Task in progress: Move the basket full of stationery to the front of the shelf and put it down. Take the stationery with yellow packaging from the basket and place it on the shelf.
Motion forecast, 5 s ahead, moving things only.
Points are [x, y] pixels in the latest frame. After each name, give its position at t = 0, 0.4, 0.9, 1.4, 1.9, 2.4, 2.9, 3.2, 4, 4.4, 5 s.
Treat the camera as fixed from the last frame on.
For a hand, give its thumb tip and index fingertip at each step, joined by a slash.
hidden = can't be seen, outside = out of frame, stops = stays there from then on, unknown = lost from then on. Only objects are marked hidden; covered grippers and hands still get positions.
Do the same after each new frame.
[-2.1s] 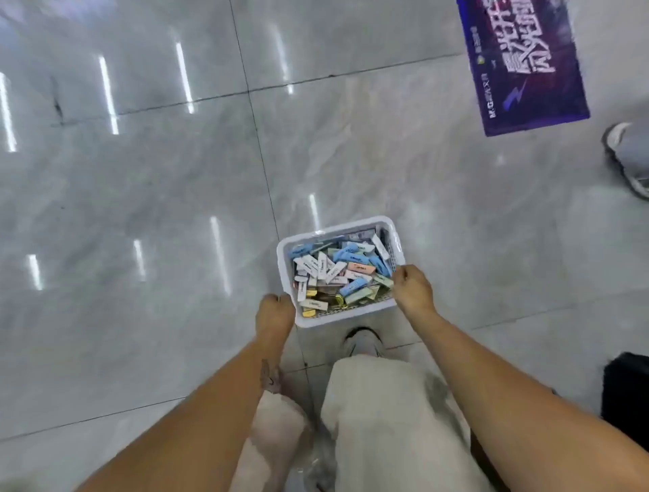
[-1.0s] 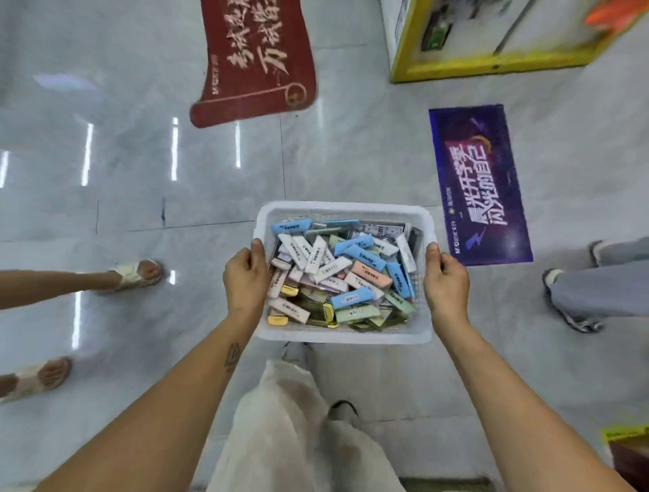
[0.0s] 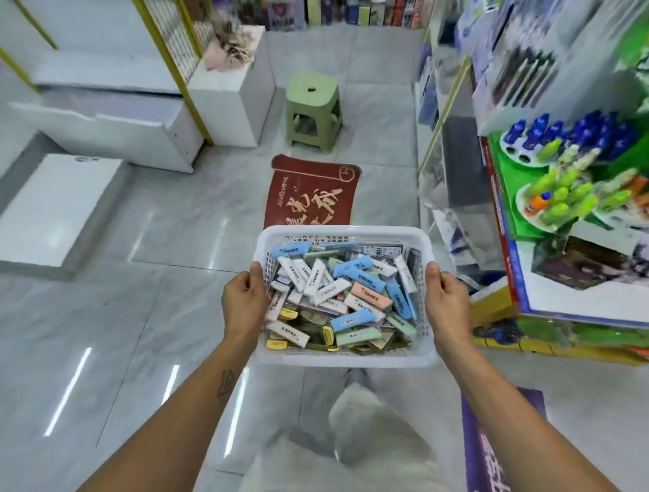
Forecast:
white plastic basket of stationery: [344, 295] [339, 150] [347, 38] outside outside outside [408, 3] [398, 51] [390, 94] [396, 111] [390, 127]
left hand: [255, 256]/[268, 283] [270, 116]/[278, 143] [298, 11]/[301, 35] outside outside outside outside [407, 34]/[398, 31] [400, 71]/[396, 76] [403, 93]/[398, 94] [388, 110]/[389, 110]
right hand: [432, 253]/[431, 289] [408, 114]/[402, 139] [405, 20]/[397, 36] outside outside outside [425, 19]/[412, 21] [411, 65]/[400, 68] [402, 105]/[395, 110] [406, 122]/[399, 127] [396, 143]/[393, 147]

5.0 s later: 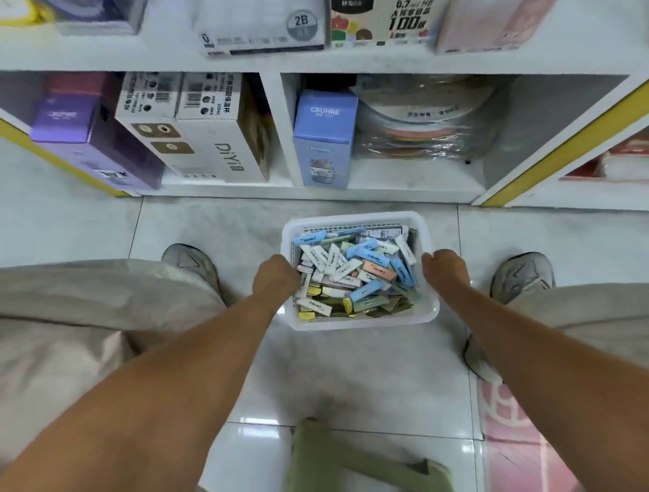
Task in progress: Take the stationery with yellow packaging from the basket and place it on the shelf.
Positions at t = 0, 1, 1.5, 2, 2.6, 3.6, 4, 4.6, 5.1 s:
yellow pencil lead case: hidden hidden hidden hidden hidden [320, 274] [222, 277] [201, 278] [251, 231]
white eraser: hidden hidden hidden hidden hidden [284, 241] [185, 257] [166, 260] [206, 203]
white eraser: hidden hidden hidden hidden hidden [257, 317] [257, 317] [284, 288] [312, 256]
left hand: [292, 276]/[288, 272] [338, 292]/[345, 254] [324, 303]/[348, 255] [326, 295]/[353, 264] [341, 297]/[356, 279] [306, 270]/[304, 260] [216, 277]/[209, 269] [199, 275]/[186, 267] [245, 229]/[237, 217]
right hand: [431, 257]/[432, 266] [391, 281]/[392, 257] [392, 282]/[389, 260] [392, 281]/[391, 260] [398, 275]/[391, 256] [297, 235]/[290, 236] [256, 281]/[253, 281] [246, 303]/[246, 294] [322, 259]/[326, 266]

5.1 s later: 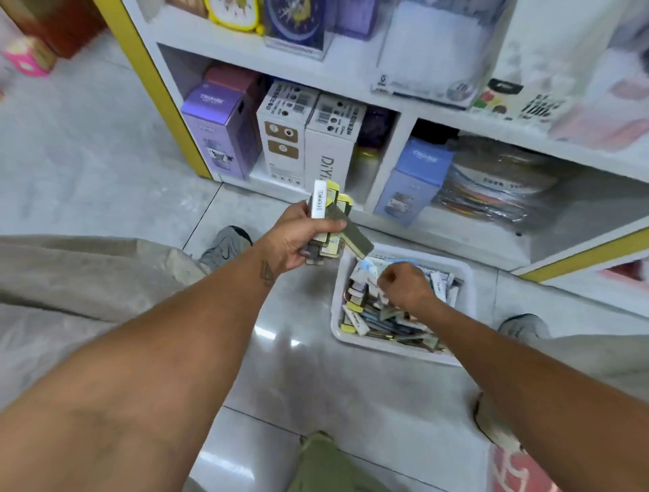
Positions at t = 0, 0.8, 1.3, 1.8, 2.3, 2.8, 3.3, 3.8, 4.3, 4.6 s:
yellow pencil lead case: [351, 232] [623, 40] outside outside outside outside outside outside hidden hidden
yellow pencil lead case: hidden [534, 69] outside outside outside outside outside outside hidden hidden
yellow pencil lead case: hidden [532, 24] outside outside outside outside outside outside outside outside
white eraser: [318, 200] [508, 15] outside outside outside outside outside outside outside outside
left hand: [345, 229]/[336, 219] [547, 88]/[537, 67] [549, 12]/outside outside outside outside [540, 2]/outside outside outside outside
right hand: [383, 279]/[384, 286] [555, 100]/[565, 75] outside outside outside outside outside outside outside outside

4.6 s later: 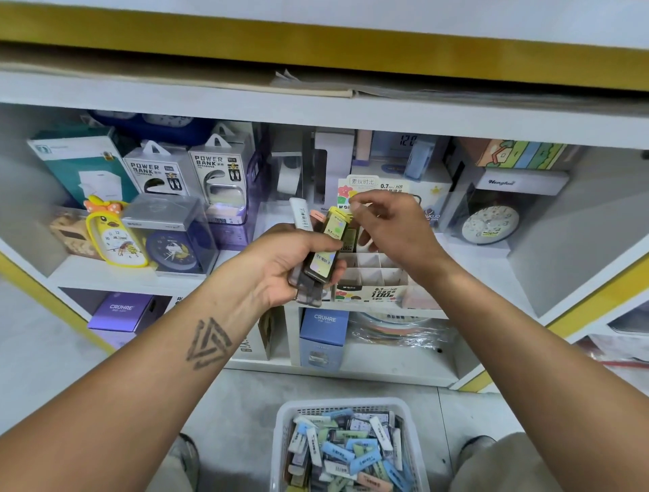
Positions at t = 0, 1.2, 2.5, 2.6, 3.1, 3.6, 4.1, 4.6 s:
yellow pencil lead case: [329, 243] [352, 229] [348, 236] stops
pink and brown pencil lead case: [311, 264] [312, 254] [381, 243] [386, 239] [373, 231] [371, 233] stops
pink and brown pencil lead case: hidden [306, 280] [318, 271] [319, 270] [326, 271] [344, 267] [388, 241] [377, 225]
white eraser: [301, 215] [287, 210] [302, 215] [304, 214] [310, 212] [324, 217] [309, 214] [317, 217]
white eraser: hidden hidden hidden hidden hidden [337, 231] [322, 256] [338, 248]
left hand: [342, 251]/[341, 244] [333, 244]/[327, 243] [341, 246]/[343, 249] [343, 246]/[345, 249] [342, 248]/[351, 245] [362, 244]/[369, 251] [337, 240]/[347, 244] [337, 258]/[351, 251]
right hand: [355, 208]/[349, 207] [364, 212]/[360, 207] [397, 211]/[400, 211] [394, 208]/[403, 210] [377, 214]/[382, 210] [356, 226]/[356, 233] [397, 207]/[401, 208] [379, 207]/[382, 202]

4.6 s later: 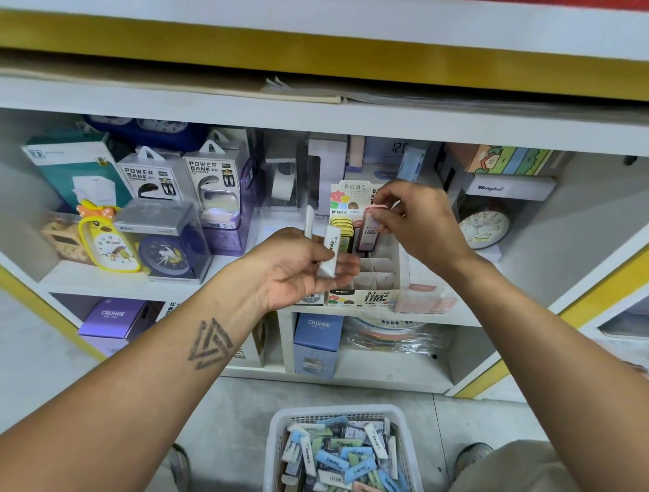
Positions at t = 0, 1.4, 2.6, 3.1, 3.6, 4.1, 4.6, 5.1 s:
white eraser: [309, 221] [237, 210] [211, 242] [233, 255] [265, 251] [257, 266] [253, 274] [253, 274]
white eraser: [330, 252] [293, 255] [252, 280] [249, 285] stops
left hand: [329, 262]/[343, 254] [264, 238]/[271, 235] [201, 254]/[204, 258] [230, 266]/[220, 266] [229, 287]/[245, 256] [219, 289]/[247, 263] [223, 288]/[246, 263] [297, 412]/[301, 399]
right hand: [371, 212]/[374, 206] [293, 259]/[284, 233] [249, 272]/[242, 268] [232, 265]/[223, 242] [269, 240]/[261, 235] [257, 256]/[257, 255] [269, 258]/[254, 250] [352, 433]/[339, 433]

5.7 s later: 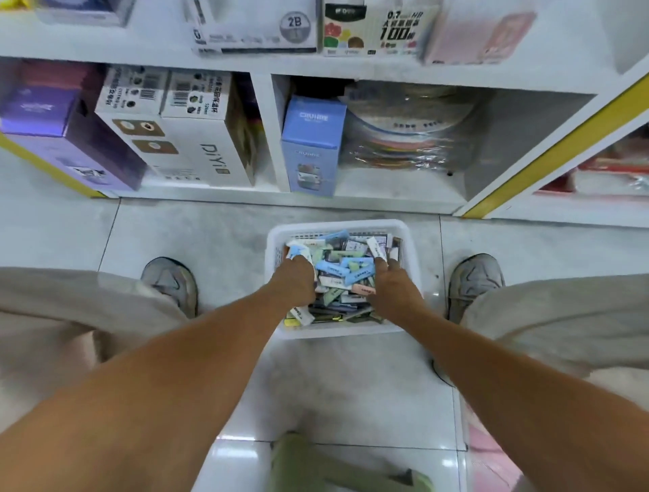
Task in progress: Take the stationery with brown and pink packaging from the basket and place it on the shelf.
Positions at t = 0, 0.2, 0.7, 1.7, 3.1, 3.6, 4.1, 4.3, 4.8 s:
bunch of brown and pink lead cases: hidden hidden hidden [359, 278] [324, 250] [324, 250] [339, 160] [321, 78] outside
green eraser: hidden hidden hidden hidden [326, 271] [328, 272] [373, 201] [391, 133] outside
left hand: [315, 288]/[299, 269] [319, 281]/[299, 267] [327, 277]/[331, 248] [336, 300]/[337, 266] [328, 283]/[334, 264] [335, 280]/[339, 263] [353, 210]/[358, 192] [341, 141]/[345, 133] outside
right hand: [371, 295]/[379, 260] [362, 294]/[372, 259] [369, 269]/[370, 235] [381, 286]/[372, 262] [352, 256]/[352, 244] [342, 246]/[347, 238] [385, 182]/[384, 175] [414, 111]/[424, 103] [323, 20]/outside

